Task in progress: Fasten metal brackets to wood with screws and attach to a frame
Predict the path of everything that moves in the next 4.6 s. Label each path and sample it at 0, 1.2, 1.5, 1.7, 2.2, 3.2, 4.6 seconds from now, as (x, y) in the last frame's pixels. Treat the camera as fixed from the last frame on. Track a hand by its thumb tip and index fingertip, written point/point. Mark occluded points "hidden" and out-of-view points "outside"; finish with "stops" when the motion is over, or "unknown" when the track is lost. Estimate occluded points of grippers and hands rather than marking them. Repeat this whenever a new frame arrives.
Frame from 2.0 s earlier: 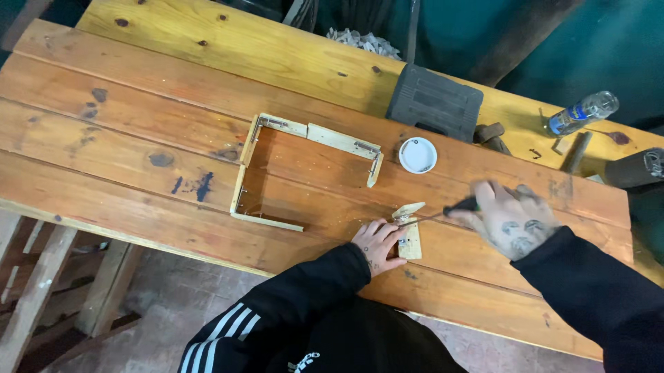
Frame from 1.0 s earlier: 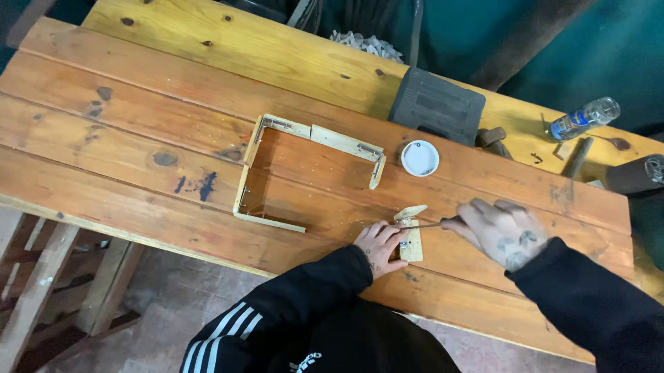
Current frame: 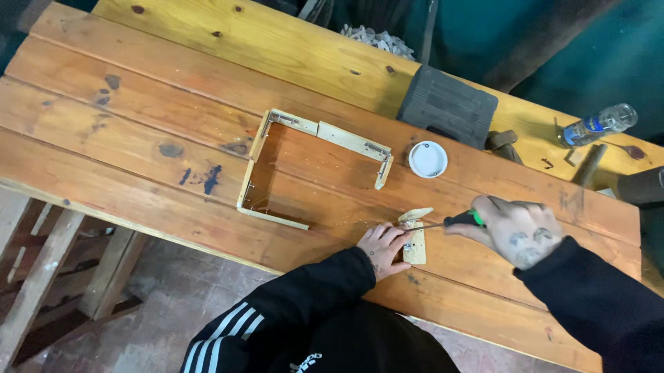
screwdriver with black and green handle: (449, 222) (498, 252) stops
short wooden corner piece with metal bracket: (414, 235) (415, 232) (414, 234) (402, 228) (378, 223) (360, 218) (358, 209)
left hand: (409, 266)/(411, 233) (408, 266)/(408, 239) (422, 277)/(410, 238) (406, 271)/(398, 243) (360, 233)/(363, 233) (296, 174)/(300, 164) (235, 194)/(230, 187)
right hand: (451, 231)/(487, 215) (507, 272)/(523, 268) (411, 220)/(418, 205) (406, 218)/(411, 206) (377, 222)/(381, 204) (365, 207)/(383, 199) (317, 236)/(318, 225)

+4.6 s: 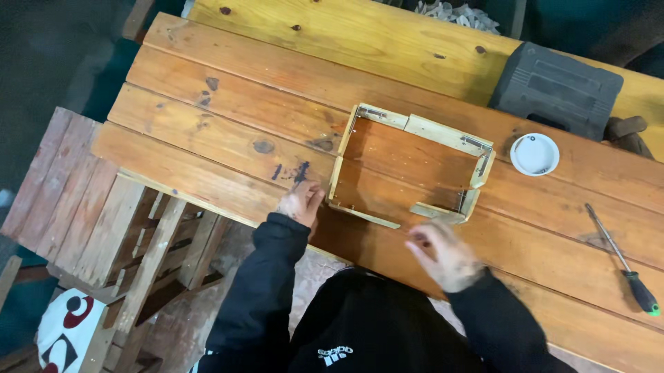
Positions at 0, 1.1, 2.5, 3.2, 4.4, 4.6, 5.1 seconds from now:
long wooden corner piece with metal brackets: (343, 203) (349, 231) (342, 231) (340, 231) (345, 213) (348, 210) (345, 204)
left hand: (323, 192)/(318, 185) (339, 217)/(346, 213) (347, 236)/(340, 213) (343, 233)/(335, 215) (356, 226)/(367, 224) (350, 225)/(363, 220) (339, 211)/(344, 200)
right hand: (411, 240)/(412, 228) (386, 246)/(377, 233) (491, 219)/(505, 193) (406, 260)/(409, 239) (386, 234)/(383, 220) (384, 229)/(382, 218) (376, 225)/(376, 216)

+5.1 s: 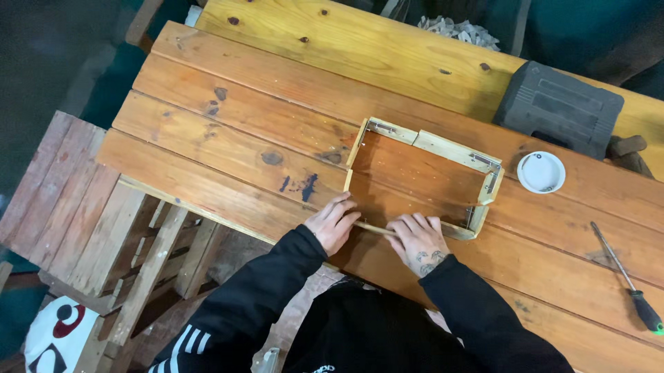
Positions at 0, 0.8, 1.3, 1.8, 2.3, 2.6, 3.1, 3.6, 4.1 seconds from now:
long wooden corner piece with metal brackets: (358, 216) (357, 213) (356, 211) (356, 209) (358, 196) stops
left hand: (354, 223)/(360, 212) (357, 214)/(347, 208) (345, 198)/(339, 181) (346, 198)/(342, 184) (348, 186)/(346, 172) (344, 185)/(341, 170) (324, 176)/(320, 168) (316, 188)/(314, 185) (417, 290)/(425, 286)
right hand: (389, 238)/(389, 228) (394, 238)/(396, 231) (391, 238)/(393, 229) (391, 235)/(393, 226) (392, 218)/(397, 211) (391, 216)/(396, 208) (473, 222)/(481, 211) (461, 241)/(464, 234) (423, 301)/(422, 294)

